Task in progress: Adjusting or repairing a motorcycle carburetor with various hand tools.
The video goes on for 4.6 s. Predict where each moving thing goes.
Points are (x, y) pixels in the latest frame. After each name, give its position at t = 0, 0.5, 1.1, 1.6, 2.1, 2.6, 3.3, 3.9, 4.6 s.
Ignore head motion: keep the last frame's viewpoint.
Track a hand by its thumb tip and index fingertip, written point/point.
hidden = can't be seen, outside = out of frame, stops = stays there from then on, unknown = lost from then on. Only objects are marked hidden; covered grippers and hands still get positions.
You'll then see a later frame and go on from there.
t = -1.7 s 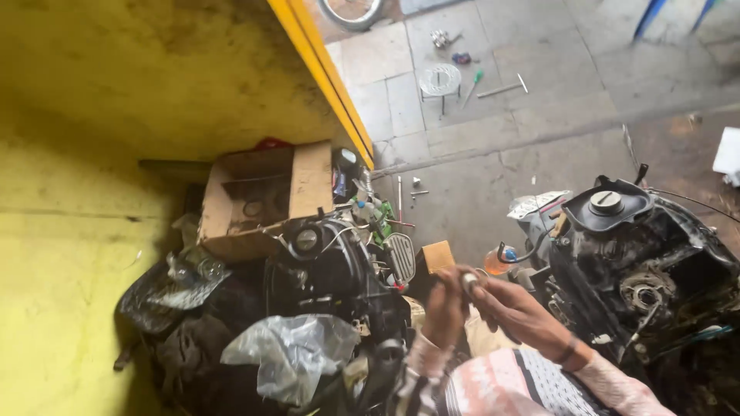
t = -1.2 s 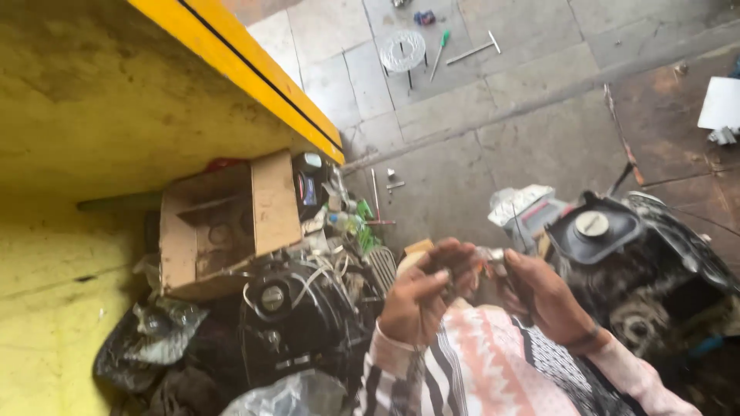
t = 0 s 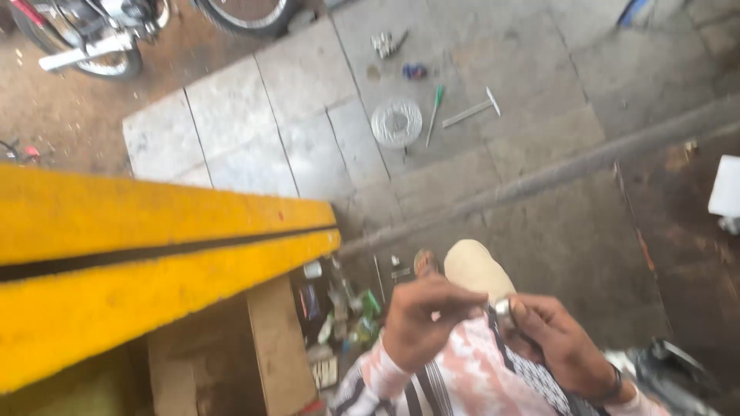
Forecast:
metal carburetor with hose: (384, 45) (384, 45) (384, 45) (384, 45) (384, 45) (384, 45) (372, 5) outside (364, 36)
ratchet wrench with black grip: (504, 315) (511, 182) (391, 60) outside outside (407, 4) outside outside (381, 34)
chrome screwdriver bit socket: (490, 309) (497, 182) (381, 59) outside outside (400, 11) (383, 4) outside (378, 37)
left hand: (478, 312)/(484, 294) (487, 179)/(494, 173) (376, 60)/(379, 52) outside outside (377, 42)/(371, 53) outside outside (353, 37)/(357, 36)
right hand: (519, 301)/(500, 328) (519, 162)/(510, 195) (394, 49)/(397, 75) outside outside (399, 8)/(403, 12) outside outside (380, 25)/(384, 34)

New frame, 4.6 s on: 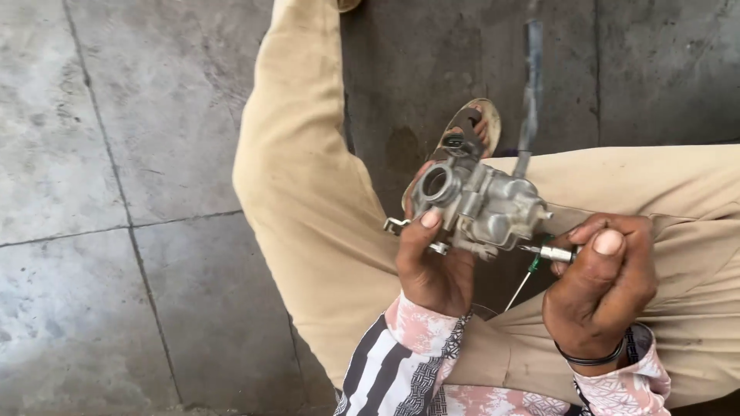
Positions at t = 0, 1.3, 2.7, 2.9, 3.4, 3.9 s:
metal carburetor with hose: (476, 206) (456, 200) (440, 208) (447, 210) (454, 215) (439, 206)
ratchet wrench with black grip: (578, 255) (540, 236) (498, 265) (499, 266) (512, 267) (522, 277)
chrome screwdriver bit socket: (552, 253) (523, 233) (495, 244) (497, 248) (501, 264) (501, 259)
left hand: (435, 214)/(437, 165) (434, 221)/(396, 168) (416, 227)/(386, 187) (426, 230)/(398, 197) (423, 236)/(425, 243) (393, 224)/(388, 181)
right hand: (605, 234)/(581, 241) (570, 202)/(546, 212) (507, 216)/(513, 224) (508, 220)/(512, 229) (520, 240)/(518, 243) (553, 269)/(524, 252)

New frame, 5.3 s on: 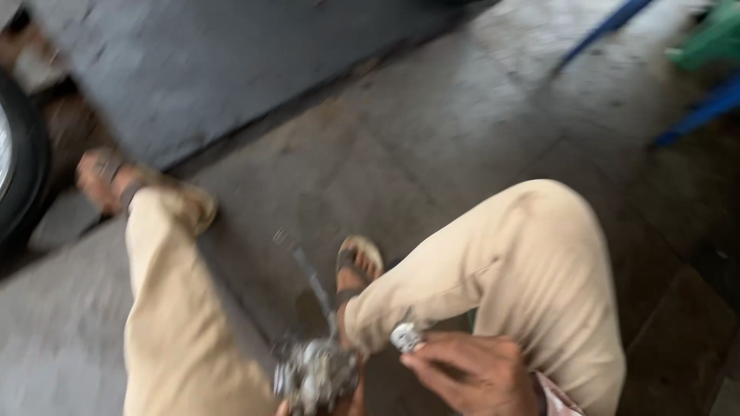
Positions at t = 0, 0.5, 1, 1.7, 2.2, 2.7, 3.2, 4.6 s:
metal carburetor with hose: hidden hidden (313, 370) (319, 382) (311, 387) (341, 413) outside outside
ratchet wrench with black grip: (409, 340) (415, 326) (424, 315) (444, 392) (460, 373) (476, 354) (432, 369) (457, 401)
chrome screwdriver bit socket: (408, 322) (425, 308) (425, 297) (421, 364) (435, 364) (449, 364) (409, 376) (443, 410)
right hand: (415, 367)/(415, 364) (420, 351)/(425, 344) (436, 347)/(429, 334) (464, 404)/(435, 362) (354, 371)/(312, 372) (444, 356)/(448, 362) (416, 350)/(409, 366) (438, 377)/(444, 386)

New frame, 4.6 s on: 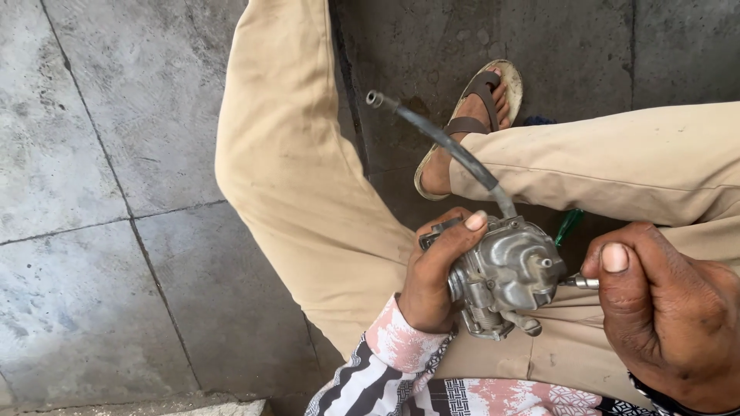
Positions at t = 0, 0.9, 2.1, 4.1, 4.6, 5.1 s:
metal carburetor with hose: (503, 273) (473, 234) (521, 280) (500, 261) (505, 252) (498, 248)
ratchet wrench with black grip: (610, 283) (552, 228) (626, 263) hidden hidden (593, 244)
chrome screwdriver bit socket: (583, 282) (533, 231) hidden hidden hidden (580, 252)
left hand: (468, 217)/(481, 240) (445, 189)/(463, 198) (480, 243)/(503, 247) (466, 225)/(485, 243) (474, 215)/(490, 234) (468, 207)/(496, 220)
right hand: (610, 250)/(596, 261) (549, 189)/(550, 172) (591, 230)/(597, 207) unknown

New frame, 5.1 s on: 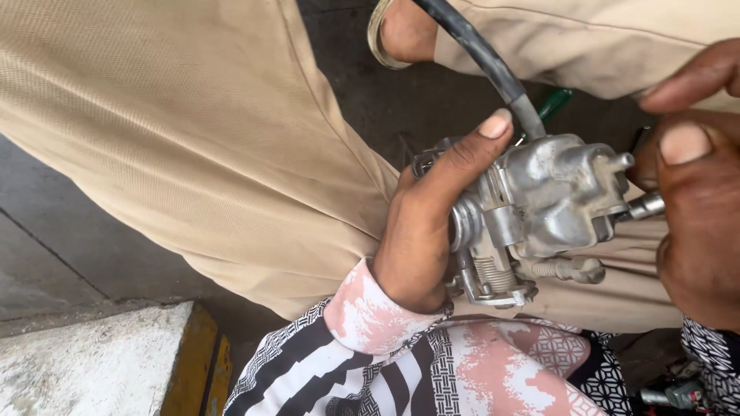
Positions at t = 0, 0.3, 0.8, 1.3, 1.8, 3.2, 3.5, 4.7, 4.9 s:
metal carburetor with hose: (534, 208) (531, 214) (530, 213) (517, 261) (534, 312) outside outside hidden hidden
ratchet wrench with black grip: (671, 199) (672, 200) (666, 198) outside (691, 316) hidden hidden hidden hidden
chrome screwdriver bit socket: (643, 207) (644, 207) (642, 204) outside (651, 324) hidden hidden hidden hidden
left hand: (495, 129)/(534, 152) (483, 133)/(519, 144) (485, 133)/(522, 145) (450, 168)/(523, 155) (480, 240)/(547, 172) outside (413, 10)/outside unknown
right hand: (688, 145)/(669, 138) (685, 143)/(665, 145) (700, 140)/(664, 148) outside/(707, 212) (586, 310)/(588, 285) unknown

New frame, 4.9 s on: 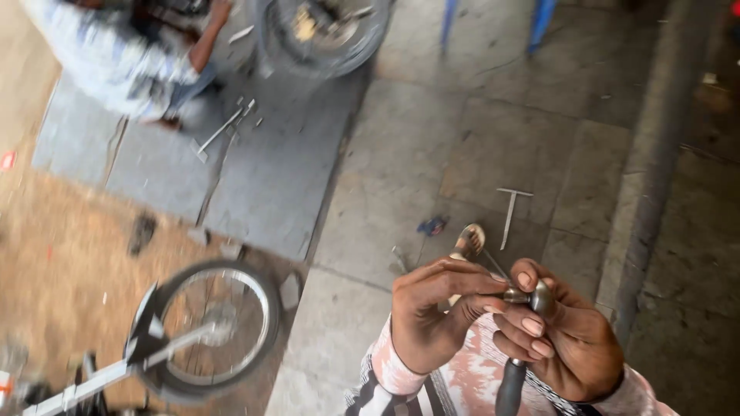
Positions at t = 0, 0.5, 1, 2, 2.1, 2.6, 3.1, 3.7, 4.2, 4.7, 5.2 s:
ratchet wrench with black grip: (534, 318) outside outside outside outside outside hidden hidden hidden hidden hidden
chrome screwdriver bit socket: (515, 296) outside outside outside outside hidden hidden hidden hidden hidden hidden
left hand: (503, 301)/(496, 281) outside outside outside outside unknown
right hand: (551, 287)/(529, 287) outside outside outside outside outside unknown

